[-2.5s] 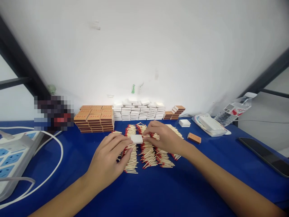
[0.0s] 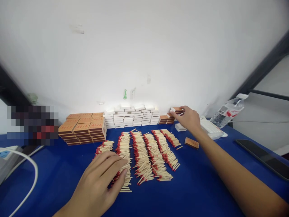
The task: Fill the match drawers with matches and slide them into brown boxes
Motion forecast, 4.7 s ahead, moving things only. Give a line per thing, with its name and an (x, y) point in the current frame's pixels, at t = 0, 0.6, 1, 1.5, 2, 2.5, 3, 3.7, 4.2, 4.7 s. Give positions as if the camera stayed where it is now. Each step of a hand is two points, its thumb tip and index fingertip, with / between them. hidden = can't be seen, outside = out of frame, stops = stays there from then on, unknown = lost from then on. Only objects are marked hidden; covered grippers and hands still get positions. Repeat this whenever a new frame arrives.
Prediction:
brown matchbox sleeve: (191, 143) (191, 143) (191, 143) (167, 144) (124, 161) (127, 157) (136, 144) (94, 117) (90, 115) (88, 116)
white match drawer: hidden hidden hidden hidden hidden (117, 162) (121, 157) (127, 168) (125, 168) (122, 165)
brown matchbox sleeve: (177, 109) (201, 158) (204, 165) stops
brown matchbox sleeve: (177, 113) (201, 164) (202, 168) stops
left hand: (123, 168)/(129, 164) (127, 174)/(134, 171) (127, 173)/(133, 172) (124, 172)/(132, 168) (123, 168)/(123, 153) (122, 163)/(123, 152) (123, 163)/(120, 150) (129, 174)/(128, 160) (128, 174)/(127, 160) (124, 170)/(123, 156)
right hand: (172, 112)/(179, 109) (196, 161)/(201, 153) (194, 146)/(194, 138) (167, 154)/(163, 139) (122, 150)/(131, 153) (129, 157)/(132, 156) (140, 140)/(144, 143) (97, 115)/(106, 120) (95, 111)/(100, 110) (96, 111)/(99, 114)

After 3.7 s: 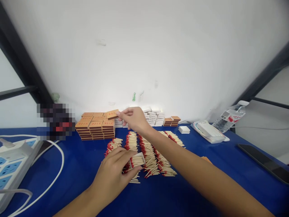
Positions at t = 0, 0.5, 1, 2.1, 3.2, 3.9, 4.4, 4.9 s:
brown matchbox sleeve: (112, 114) (105, 113) (104, 113) (106, 113) stops
white match drawer: (137, 160) (134, 159) (131, 157) (128, 157) (143, 161) (191, 152) (185, 147) (188, 144)
left hand: (139, 165)/(139, 153) (138, 165)/(137, 153) (135, 161)/(134, 149) (133, 159)/(131, 148) (152, 168)/(143, 148) (140, 159)/(137, 146) (138, 158)/(136, 147) (138, 158)/(136, 149)
right hand: (113, 113)/(119, 118) (107, 110)/(111, 109) (109, 110)/(111, 113) (108, 113)/(113, 114) (152, 167)/(140, 163) (191, 151)/(185, 151) (187, 152)/(179, 144) (187, 148)/(183, 142)

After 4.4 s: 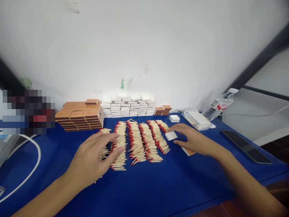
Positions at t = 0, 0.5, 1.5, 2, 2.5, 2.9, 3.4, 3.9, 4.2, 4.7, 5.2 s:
white match drawer: (171, 136) (174, 132) (175, 141) (138, 151) (121, 145) (129, 114) (133, 97) stops
brown matchbox sleeve: (189, 151) (189, 151) (189, 151) (189, 151) (189, 151) (189, 151) (189, 151) (189, 151) (193, 148) (127, 139) (118, 138)
left hand: (121, 148)/(119, 137) (120, 148)/(119, 140) (120, 148)/(120, 142) (125, 155)/(126, 144) (118, 147)/(123, 144) (115, 148)/(123, 142) (116, 153)/(122, 152) (121, 159)/(127, 155) (123, 159)/(129, 156) (123, 154)/(121, 134) (115, 145)/(115, 134)
right hand: (173, 140)/(167, 132) (174, 136)/(171, 131) (176, 144)/(174, 140) (141, 154)/(134, 147) (125, 147)/(118, 145) (136, 118)/(133, 121) (136, 97)/(133, 98) (183, 137)/(181, 133) (192, 153)/(188, 146) (129, 149)/(127, 135) (122, 146)/(128, 134)

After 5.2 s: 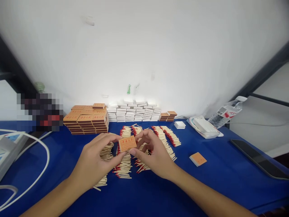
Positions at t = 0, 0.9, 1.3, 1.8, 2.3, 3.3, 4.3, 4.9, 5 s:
brown matchbox sleeve: (127, 143) (131, 144) (132, 143) (145, 130) (118, 113) (83, 105) (90, 106) stops
white match drawer: hidden (121, 146) (120, 144) (124, 142) (136, 163) (136, 165) (128, 159) (186, 151) (185, 150)
left hand: (123, 151)/(123, 139) (126, 147)/(125, 141) (126, 150)/(122, 138) (125, 148)/(121, 137) (134, 168)/(135, 154) (134, 172)/(136, 159) (134, 160)/(133, 148) (133, 160)/(137, 151) (132, 159)/(136, 152)
right hand: (130, 152)/(136, 140) (136, 148)/(138, 147) (137, 151)/(139, 148) (149, 128)/(150, 127) (118, 117)/(123, 109) (89, 104)/(84, 108) (141, 162)/(129, 155) (191, 151)/(183, 150) (189, 151)/(180, 148)

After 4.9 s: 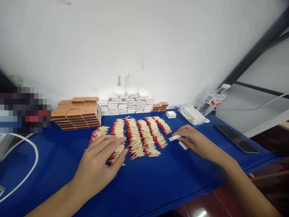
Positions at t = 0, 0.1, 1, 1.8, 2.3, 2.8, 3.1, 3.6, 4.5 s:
white match drawer: (175, 137) (174, 137) (172, 133) (171, 134) (176, 131) (178, 152) (177, 148) (136, 149) (103, 92)
left hand: (124, 149)/(127, 141) (123, 148)/(127, 141) (121, 149)/(125, 143) (121, 149)/(125, 144) (122, 149)/(126, 144) (122, 150)/(126, 145) (122, 150)/(126, 145) (123, 153)/(130, 147) (101, 89)/(101, 90)
right hand: (179, 137)/(172, 137) (177, 137)/(170, 136) (174, 134)/(167, 128) (173, 137)/(167, 130) (179, 137)/(174, 128) (184, 158)/(176, 150) (181, 153)/(174, 145) (141, 152)/(134, 148) (140, 129)/(137, 131)

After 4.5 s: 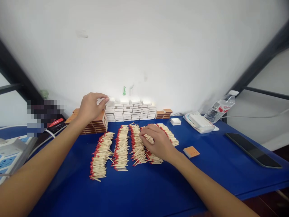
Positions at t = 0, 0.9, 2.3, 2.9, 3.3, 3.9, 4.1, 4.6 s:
white match drawer: (110, 101) (116, 101) (115, 104) stops
brown matchbox sleeve: (191, 152) (191, 152) (132, 145) (129, 147) (128, 146) (130, 142) (132, 151) (134, 145)
white match drawer: hidden hidden hidden hidden (116, 149) (115, 146) (120, 159) (119, 151)
left hand: (109, 99)/(109, 99) (119, 100)/(120, 98) (125, 154)/(123, 138) (125, 153)/(123, 142) (121, 150)/(119, 142) (119, 149)/(120, 143) (120, 149)/(119, 145) (124, 155)/(121, 145)
right hand: (143, 136)/(140, 138) (153, 129)/(149, 130) (126, 136)/(127, 136) (128, 139)/(137, 144) (126, 141)/(130, 145) (127, 144)/(131, 145) (130, 143)/(131, 148) (132, 139)/(134, 144)

